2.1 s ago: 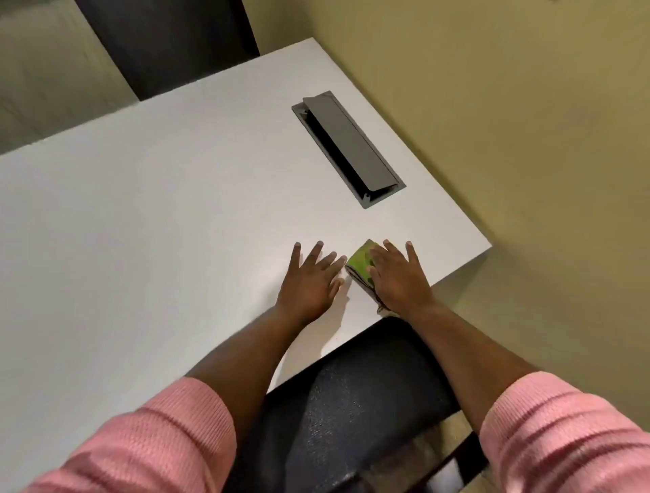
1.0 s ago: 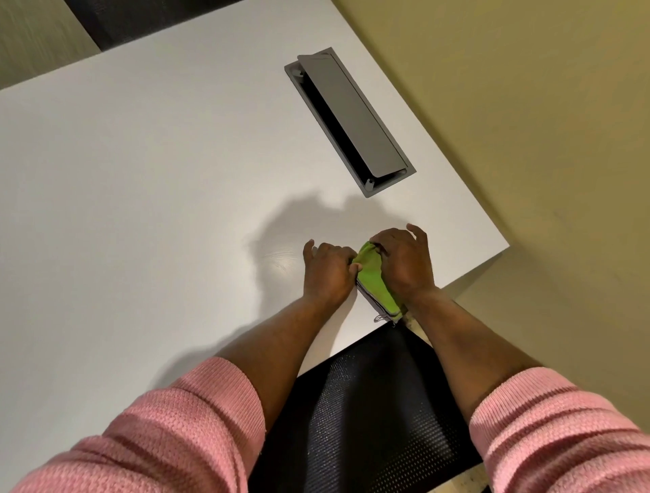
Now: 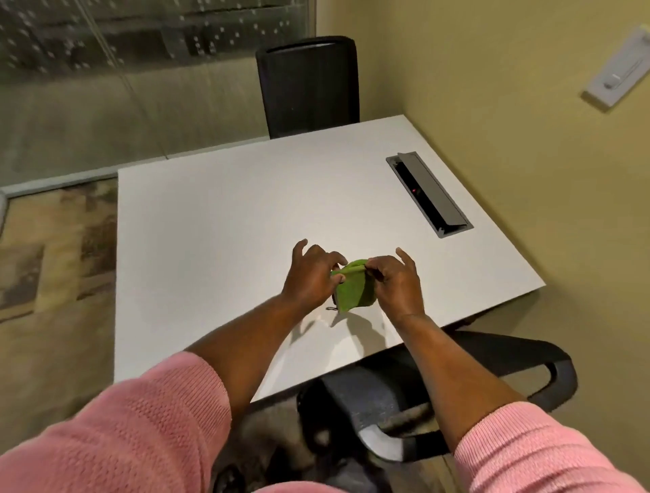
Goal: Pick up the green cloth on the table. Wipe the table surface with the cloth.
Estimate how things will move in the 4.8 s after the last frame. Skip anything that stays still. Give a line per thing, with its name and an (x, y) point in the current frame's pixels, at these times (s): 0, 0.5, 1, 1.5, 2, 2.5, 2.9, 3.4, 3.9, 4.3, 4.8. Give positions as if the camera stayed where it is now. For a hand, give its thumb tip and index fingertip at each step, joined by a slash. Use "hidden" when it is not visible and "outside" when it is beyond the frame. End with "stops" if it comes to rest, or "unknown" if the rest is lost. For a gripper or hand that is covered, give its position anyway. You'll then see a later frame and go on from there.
green cloth: (353, 285) (203, 370) (159, 426) (179, 420) (183, 400) (184, 408) (169, 394) (174, 404) (174, 409) (158, 393) (155, 385)
left hand: (338, 278)/(339, 266) (191, 352)/(193, 334) (144, 411)/(143, 391) (161, 405)/(157, 389) (205, 405)/(179, 389) (206, 417)/(177, 401) (190, 401)/(160, 387) (195, 408)/(164, 396) (196, 416)/(163, 405) (179, 394)/(146, 387) (176, 387)/(153, 375)
right hand: (377, 279)/(364, 269) (246, 350)/(224, 339) (198, 403)/(176, 394) (198, 390)/(184, 386) (190, 372)/(186, 359) (207, 365)/(196, 347) (198, 369)/(193, 346) (192, 375)/(189, 346) stops

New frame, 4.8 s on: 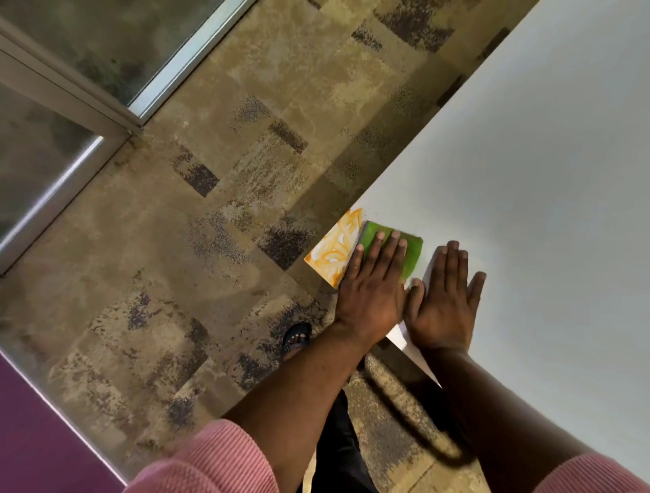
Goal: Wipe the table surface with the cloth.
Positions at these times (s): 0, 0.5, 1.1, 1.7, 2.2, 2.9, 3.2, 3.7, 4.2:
green cloth: (390, 251) (389, 234) (375, 239) (360, 220) (359, 227) (348, 260) (344, 250) (358, 275) (352, 283)
left hand: (401, 278)/(396, 237) (407, 265)/(395, 220) (392, 267)/(381, 225) (375, 251)/(373, 204) (377, 256)/(370, 212) (367, 291)/(358, 247) (367, 270)/(355, 226) (383, 300)/(378, 258) (375, 305)/(363, 266)
right hand: (423, 281)/(449, 251) (422, 281)/(450, 251) (423, 282)/(449, 250) (423, 283)/(450, 250) (407, 266)/(432, 233) (403, 253)/(425, 220) stops

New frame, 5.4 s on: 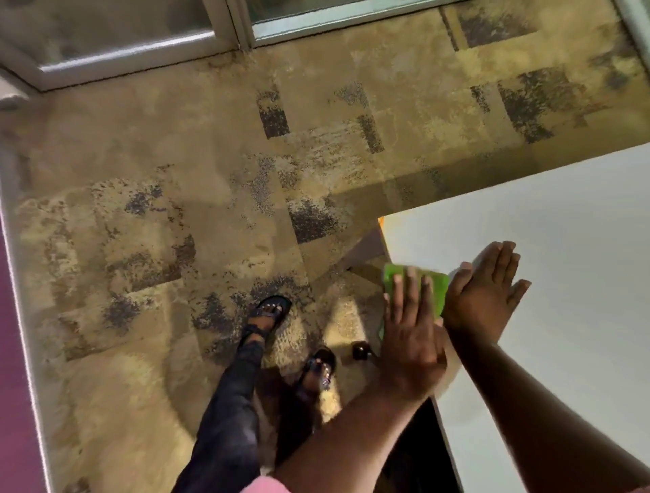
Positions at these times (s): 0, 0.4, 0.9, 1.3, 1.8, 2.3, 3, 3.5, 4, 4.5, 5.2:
green cloth: (414, 295) (397, 251) (396, 248) (402, 270) (399, 267) (391, 250) (409, 215) (416, 212) (403, 217) (436, 205) (482, 193)
left hand: (436, 320)/(423, 278) (413, 271)/(391, 238) (410, 261)/(385, 234) (415, 285)/(387, 257) (410, 285)/(386, 253) (403, 272)/(387, 235) (402, 216)/(416, 195) (407, 222)/(428, 194) (393, 225)/(421, 198) (421, 219)/(456, 192) (462, 205)/(495, 185)
right hand: (471, 266)/(500, 244) (459, 259)/(480, 230) (456, 259)/(477, 229) (457, 260)/(478, 229) (455, 255)/(478, 227) (453, 251)/(479, 228) stops

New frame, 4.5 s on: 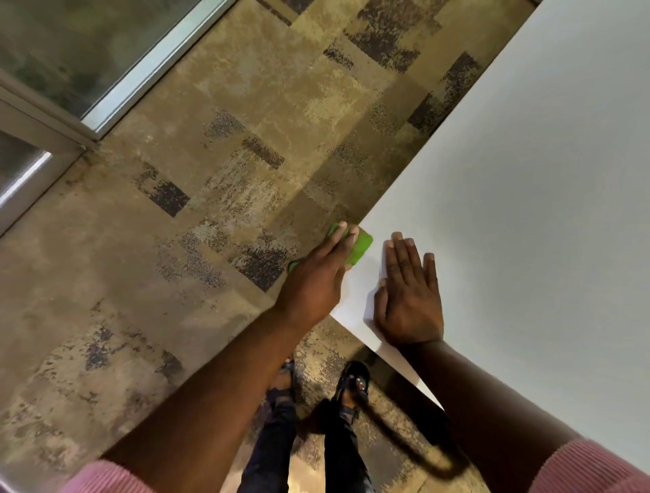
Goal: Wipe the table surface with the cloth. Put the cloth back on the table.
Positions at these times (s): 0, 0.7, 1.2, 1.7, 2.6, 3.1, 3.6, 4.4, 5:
green cloth: (345, 249) (378, 211) (317, 304) (322, 282) (439, 276) (458, 347) (449, 368) (421, 358) (428, 365)
left hand: (341, 268)/(354, 228) (368, 231)/(384, 196) (325, 312)/(305, 285) (338, 312)/(349, 278) (450, 304)/(479, 276) (442, 384)/(499, 371) (427, 362)/(450, 328) (418, 326)/(414, 321) (421, 329)/(424, 325)
right hand: (384, 282)/(396, 243) (383, 280)/(393, 242) (385, 281)/(393, 243) (400, 282)/(407, 245) (455, 404)/(457, 361) (519, 454)/(496, 425) (483, 399)/(481, 368) (461, 365)/(465, 325) (459, 383)/(467, 355)

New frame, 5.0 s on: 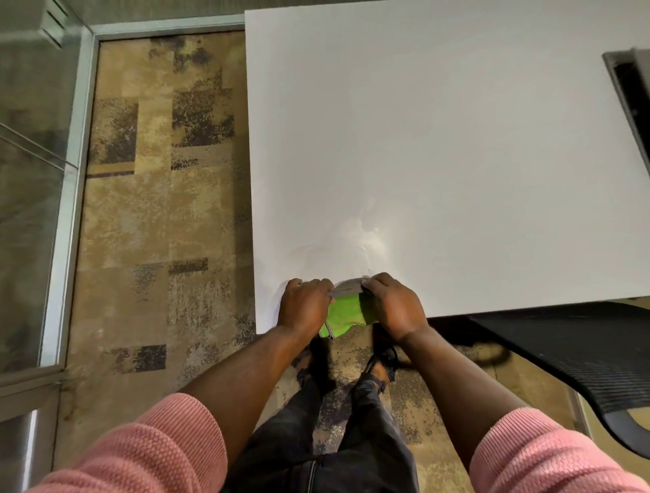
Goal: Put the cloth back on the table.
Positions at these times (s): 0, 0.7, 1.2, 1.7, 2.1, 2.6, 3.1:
green cloth: (348, 307) (410, 273) (607, 223) outside outside outside outside
left hand: (325, 293)/(329, 289) (382, 242)/(398, 244) (602, 171)/(607, 177) outside outside outside outside
right hand: (371, 301)/(364, 282) (445, 284)/(440, 259) outside outside outside outside outside

